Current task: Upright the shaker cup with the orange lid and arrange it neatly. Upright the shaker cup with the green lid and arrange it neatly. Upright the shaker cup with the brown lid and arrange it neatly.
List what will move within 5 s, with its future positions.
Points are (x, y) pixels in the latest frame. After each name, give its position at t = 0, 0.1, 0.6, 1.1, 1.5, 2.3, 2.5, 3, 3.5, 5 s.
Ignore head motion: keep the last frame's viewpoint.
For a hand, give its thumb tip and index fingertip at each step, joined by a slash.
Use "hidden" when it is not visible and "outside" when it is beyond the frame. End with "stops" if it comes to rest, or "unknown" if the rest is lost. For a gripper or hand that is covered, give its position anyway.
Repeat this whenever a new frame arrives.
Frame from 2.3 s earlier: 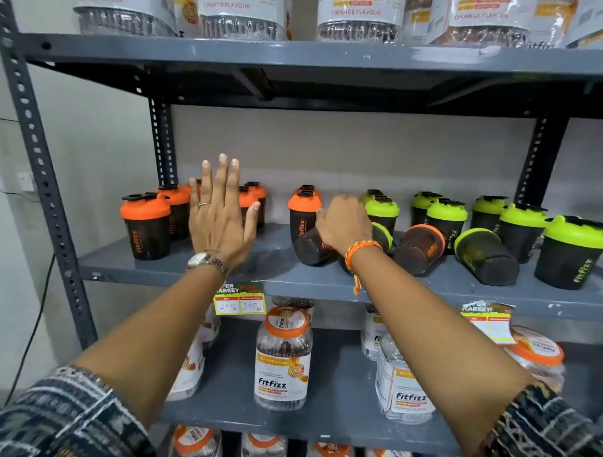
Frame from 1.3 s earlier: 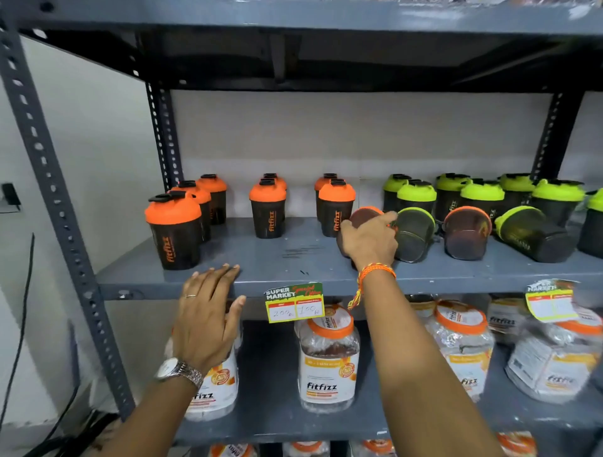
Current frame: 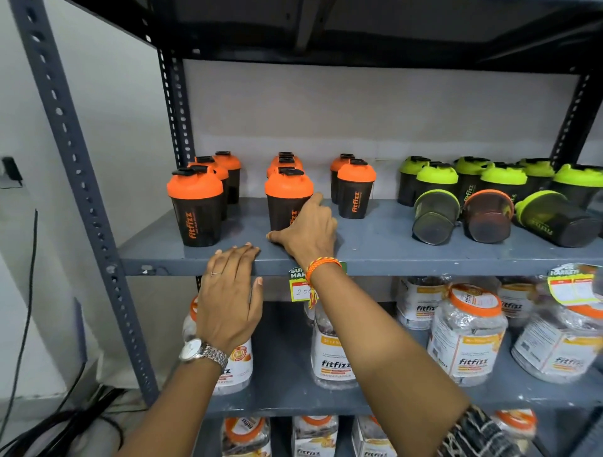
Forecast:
black shaker cup with green lid: (435, 217) (435, 217) (435, 217) (434, 215) (454, 202) (464, 208) (462, 207) (468, 207) stops
brownish shaker cup with orange lid: (488, 216) (488, 216) (488, 216) (488, 216) (488, 216) (488, 216) (488, 216) (488, 216) (496, 215) (375, 202)
left hand: (256, 279)/(252, 253) (256, 279)/(253, 253) (315, 259)/(307, 231) (412, 277)/(393, 253) (411, 278)/(392, 252) (410, 277)/(392, 253) (410, 277)/(391, 253) (409, 277)/(391, 253) (409, 277)/(392, 253) (378, 289)/(355, 256)
right hand: (266, 234)/(310, 205) (266, 235)/(310, 206) (417, 186)/(453, 192) (434, 203)/(466, 210) (455, 204)/(458, 211) (463, 233)/(474, 216) (467, 234)/(477, 215) (523, 199)/(542, 215) (511, 198)/(521, 216) (367, 228)/(389, 216)

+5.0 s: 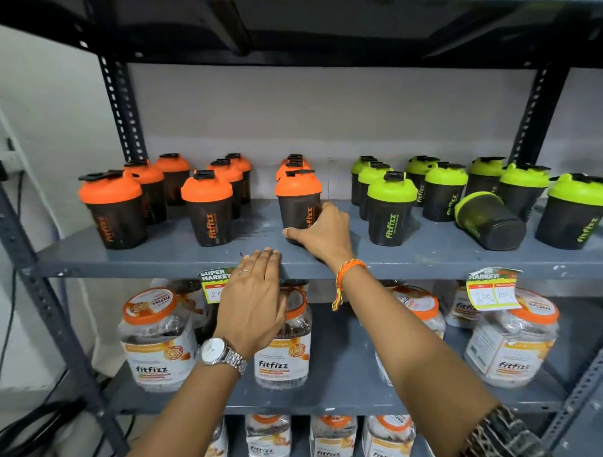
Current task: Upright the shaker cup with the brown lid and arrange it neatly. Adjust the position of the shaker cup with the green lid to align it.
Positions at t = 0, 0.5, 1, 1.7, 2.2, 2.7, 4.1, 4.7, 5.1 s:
black shaker cup with green lid: (490, 221) (490, 221) (490, 221) (499, 225) (502, 198) (477, 208) (484, 211) stops
left hand: (280, 293)/(270, 259) (281, 293)/(272, 257) (343, 295)/(333, 257) (364, 291)/(362, 257) (363, 292)/(361, 256) (375, 268)/(363, 254) (389, 244)/(375, 221) (397, 246)/(379, 222) (389, 246)/(379, 221)
right hand: (283, 231)/(312, 218) (281, 238)/(317, 222) (420, 233)/(433, 226) (504, 209)/(509, 223) (507, 218)/(486, 213) (489, 239)/(477, 215) (492, 241)/(485, 218) stops

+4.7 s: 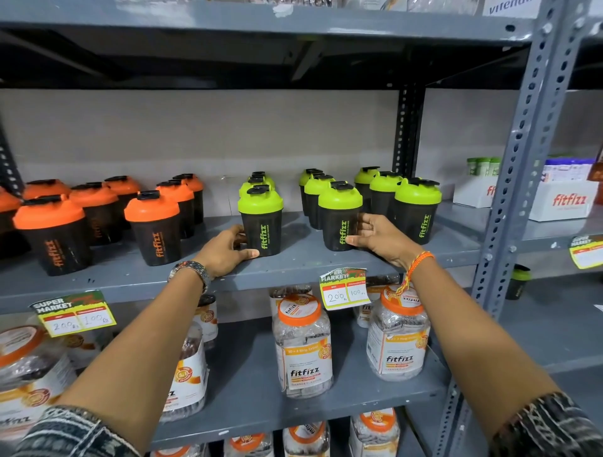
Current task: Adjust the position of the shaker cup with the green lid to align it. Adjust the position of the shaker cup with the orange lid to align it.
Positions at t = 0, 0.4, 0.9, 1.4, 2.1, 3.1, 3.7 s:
black shaker cup with orange lid: (55, 236) (55, 236) (55, 236) (55, 236) (60, 233) (67, 236) (68, 235)
left hand: (259, 256)/(252, 234) (256, 257)/(252, 234) (255, 254)/(251, 234) (138, 287)/(145, 275) (46, 273)/(45, 236) (50, 273)/(59, 243) (51, 272)/(60, 243)
right hand: (348, 244)/(345, 223) (348, 244)/(345, 224) (347, 243)/(371, 210) (197, 260)/(212, 222) (163, 259)/(163, 218) (156, 260)/(165, 234) (154, 261)/(165, 235)

